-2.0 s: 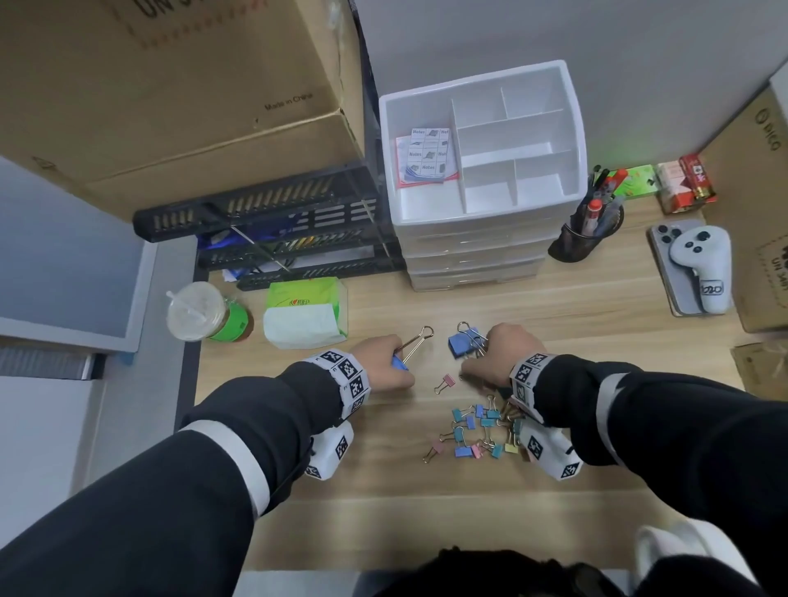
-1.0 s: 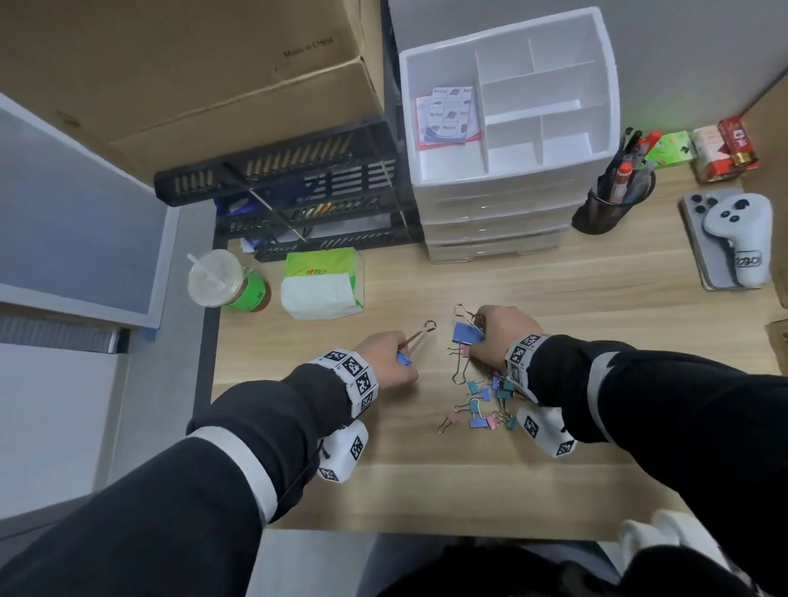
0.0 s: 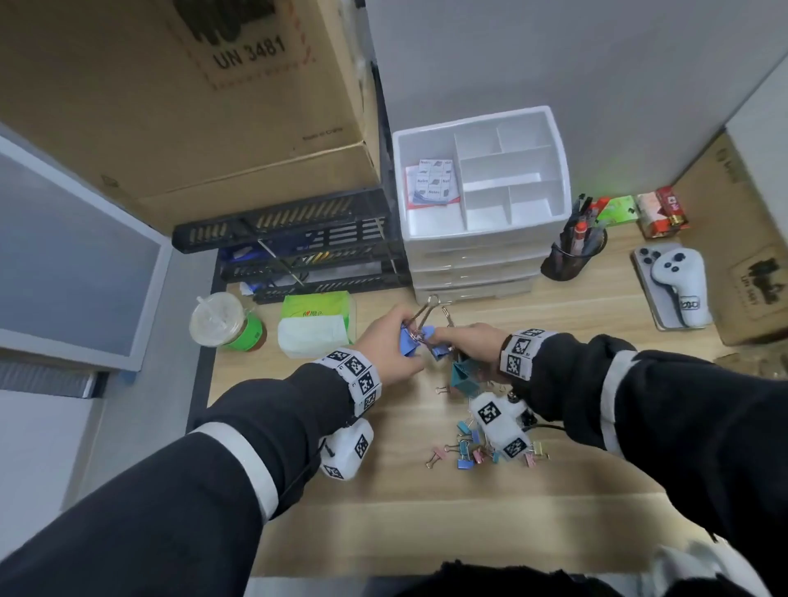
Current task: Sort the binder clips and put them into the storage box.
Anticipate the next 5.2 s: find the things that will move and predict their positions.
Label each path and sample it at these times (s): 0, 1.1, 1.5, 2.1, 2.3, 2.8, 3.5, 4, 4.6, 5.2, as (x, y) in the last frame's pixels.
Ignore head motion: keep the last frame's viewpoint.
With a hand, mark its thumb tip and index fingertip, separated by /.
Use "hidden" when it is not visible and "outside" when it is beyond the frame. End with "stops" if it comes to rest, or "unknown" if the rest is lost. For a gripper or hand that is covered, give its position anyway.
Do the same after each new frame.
large blue binder clip: (409, 341) (428, 225) (426, 233) (427, 235) (427, 234) (423, 231) (442, 224) (450, 213) (477, 156) (479, 171)
large blue binder clip: (435, 343) hidden hidden hidden hidden hidden hidden hidden (489, 166) (491, 178)
large teal binder clips: (464, 377) (535, 137) (518, 159) (526, 171) (522, 173) (526, 173) stops
left hand: (421, 357)/(414, 333) (446, 242)/(437, 245) (445, 248)/(428, 255) (443, 251)/(432, 254) (440, 253)/(430, 255) (437, 253)/(432, 251) (459, 247)/(453, 248) (466, 235)/(457, 238) (466, 165)/(478, 151) (470, 177)/(472, 170)
right hand: (426, 340)/(441, 357) (541, 70)/(536, 101) (522, 116)/(530, 136) (521, 140)/(523, 136) (530, 146)/(525, 143) (503, 132)/(498, 114) (454, 194)/(447, 193) (455, 187)/(463, 181) (473, 124)/(492, 116) (476, 146)/(488, 135)

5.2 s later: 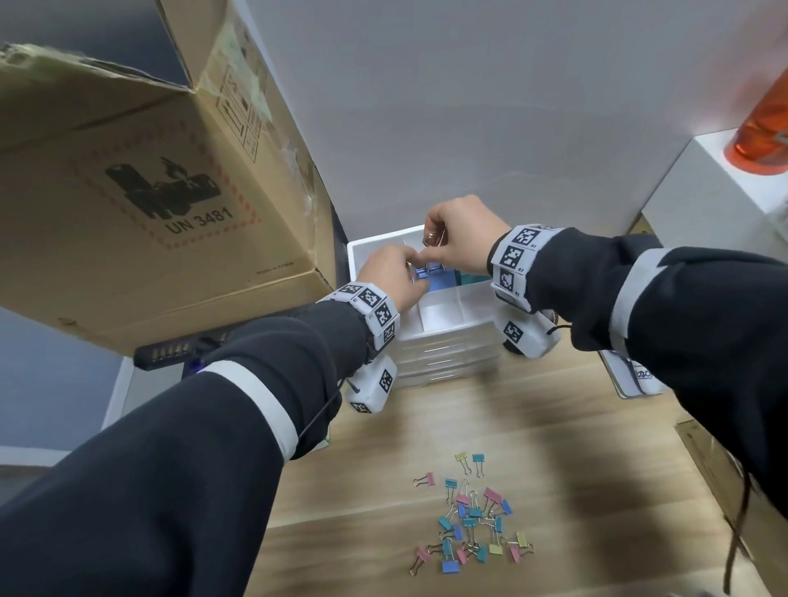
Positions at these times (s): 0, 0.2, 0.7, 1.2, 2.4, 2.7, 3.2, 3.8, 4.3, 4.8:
left hand: (421, 281)/(422, 274) (419, 282)/(412, 271) (379, 299)/(381, 295) (398, 318)/(387, 311) (401, 319)/(393, 307) (403, 392)/(391, 395) (439, 480)/(431, 478) (455, 477)/(454, 468) (433, 516)/(427, 508) (451, 529)/(438, 516)
right hand: (421, 258)/(431, 248) (426, 266)/(429, 254) (424, 250)/(419, 231) (480, 288)/(469, 276) (489, 351)/(481, 351) (482, 407)/(476, 405) (486, 469)/(488, 463) (510, 510)/(504, 502) (493, 518)/(499, 513) (500, 525)/(503, 515)

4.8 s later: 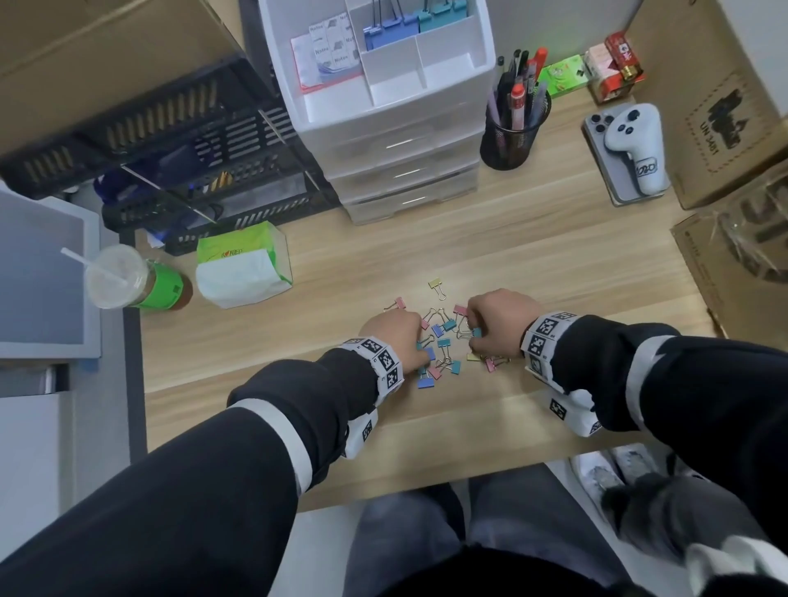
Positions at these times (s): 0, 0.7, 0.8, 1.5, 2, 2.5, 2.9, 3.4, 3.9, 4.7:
bunch of small teal binder clips: (445, 346) (445, 346) (445, 346) (445, 346) (445, 346) (449, 340) (453, 336) (458, 329) (454, 322) (447, 312)
left hand: (424, 349)/(412, 340) (403, 334)/(390, 355) (390, 336)/(389, 352) (422, 371)/(414, 357) (430, 362)/(413, 356) (408, 334)/(400, 355) (399, 351)/(382, 357) (396, 347)/(394, 360) (399, 335)/(389, 353) (402, 307)/(378, 325)
right hand: (475, 339)/(478, 330) (453, 304)/(470, 318) (453, 308)/(459, 313) (458, 303)/(467, 314) (449, 304)/(460, 317) (440, 330)/(453, 334) (439, 342)/(459, 339) (442, 322)/(449, 342) (458, 352)/(469, 354) (444, 306)/(457, 317)

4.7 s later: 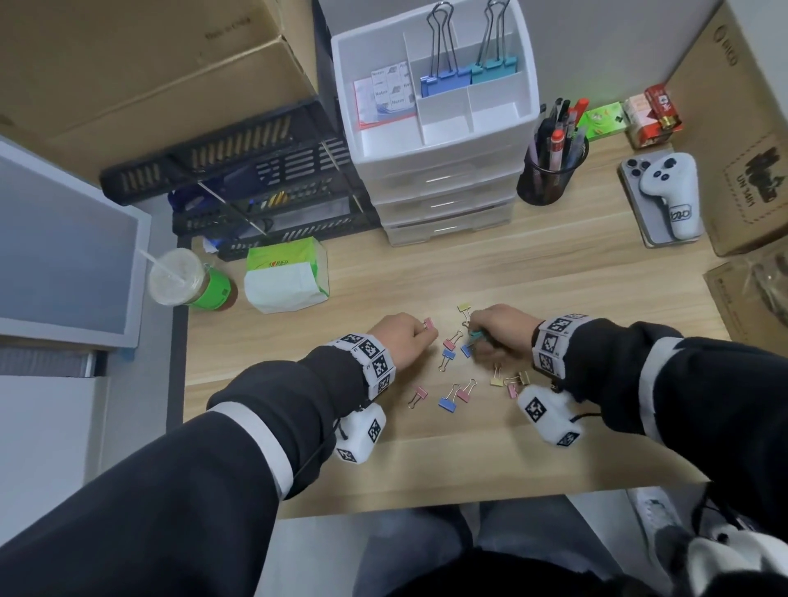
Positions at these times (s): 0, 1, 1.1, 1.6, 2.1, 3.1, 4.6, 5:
bunch of small teal binder clips: (475, 336) (467, 300) (467, 301) (472, 280) (520, 69) (438, 36) (431, 75) (431, 75)
left hand: (431, 328)/(409, 343) (490, 257)/(471, 274) (493, 243)/(482, 271) (466, 208)/(477, 239) (406, 63)/(408, 49) (387, 62)/(387, 45) (378, 80)/(379, 69) (389, 84)/(390, 87)
right hand: (472, 330)/(484, 342) (447, 279)/(431, 281) (449, 269)/(428, 277) (453, 256)/(453, 273) (484, 44)/(502, 54) (413, 27)/(425, 31) (406, 17)/(421, 18) outside

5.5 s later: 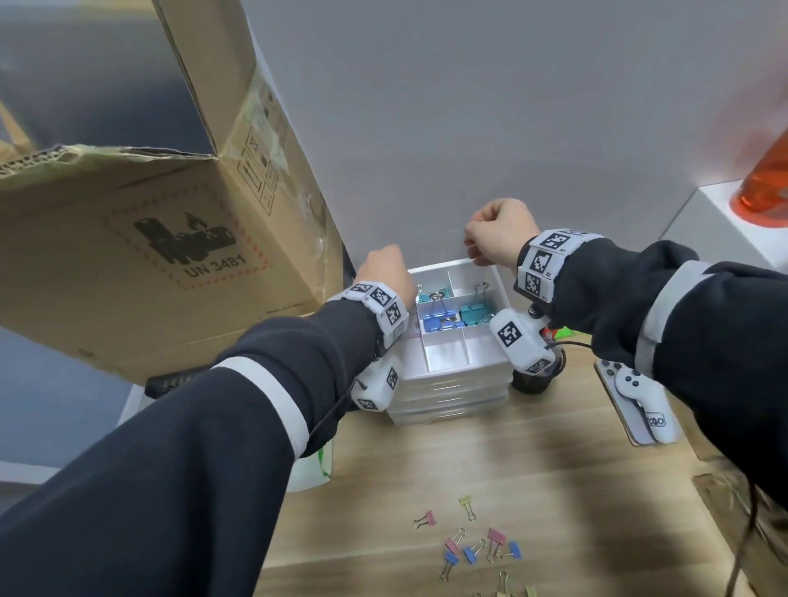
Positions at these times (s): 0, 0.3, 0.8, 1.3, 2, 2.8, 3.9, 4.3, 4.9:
bunch of small pink binder clips: (462, 539) (462, 539) (462, 539) (462, 539) (462, 539) (462, 539) (457, 526) (464, 515) hidden
left hand: (397, 274)/(398, 275) (418, 265)/(412, 276) (390, 377)/(371, 396) (394, 522)/(394, 520) (414, 515)/(420, 511) (406, 561)/(403, 573) outside/(408, 586) (420, 588)/(410, 575) outside/(392, 595)
right hand: (475, 232)/(469, 227) (503, 242)/(497, 237) (537, 379)/(549, 387) (495, 535)/(508, 527) (499, 526)/(501, 529) outside (459, 554)/(446, 533) (454, 543)/(455, 536) outside

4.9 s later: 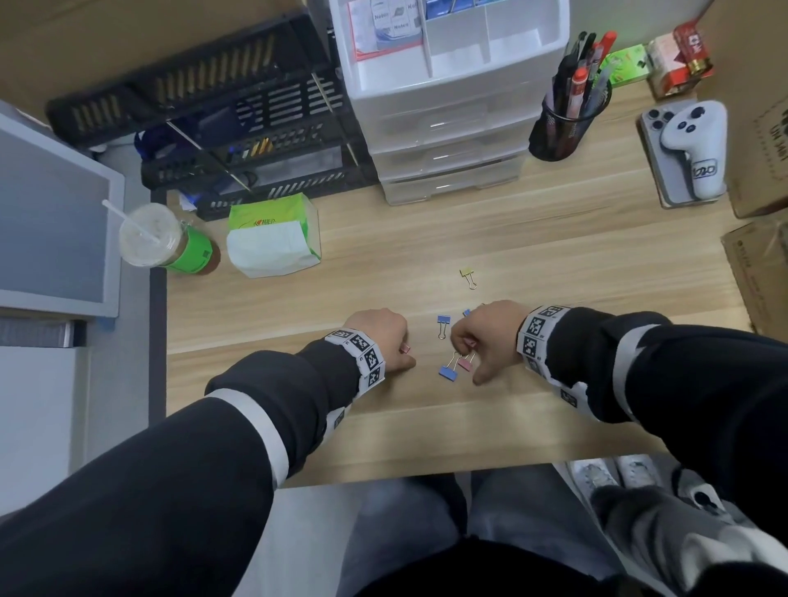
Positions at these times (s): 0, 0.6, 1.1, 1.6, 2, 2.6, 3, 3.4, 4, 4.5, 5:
bunch of small pink binder clips: hidden hidden (485, 271) (491, 259) (495, 235) hidden hidden hidden hidden outside outside
left hand: (412, 358)/(391, 354) (418, 329)/(403, 325) (438, 254)/(424, 259) (497, 240)/(475, 232) (480, 221)/(490, 203) (370, 47)/(370, 44) (382, 53)/(373, 50) (384, 40)/(370, 32) (387, 37)/(372, 38) (386, 46)/(369, 39) (405, 132)/(390, 139)
right hand: (474, 378)/(469, 350) (455, 323)/(472, 331) (466, 261)/(453, 267) (456, 239)/(456, 236) (460, 221)/(462, 229) outside outside outside outside outside outside

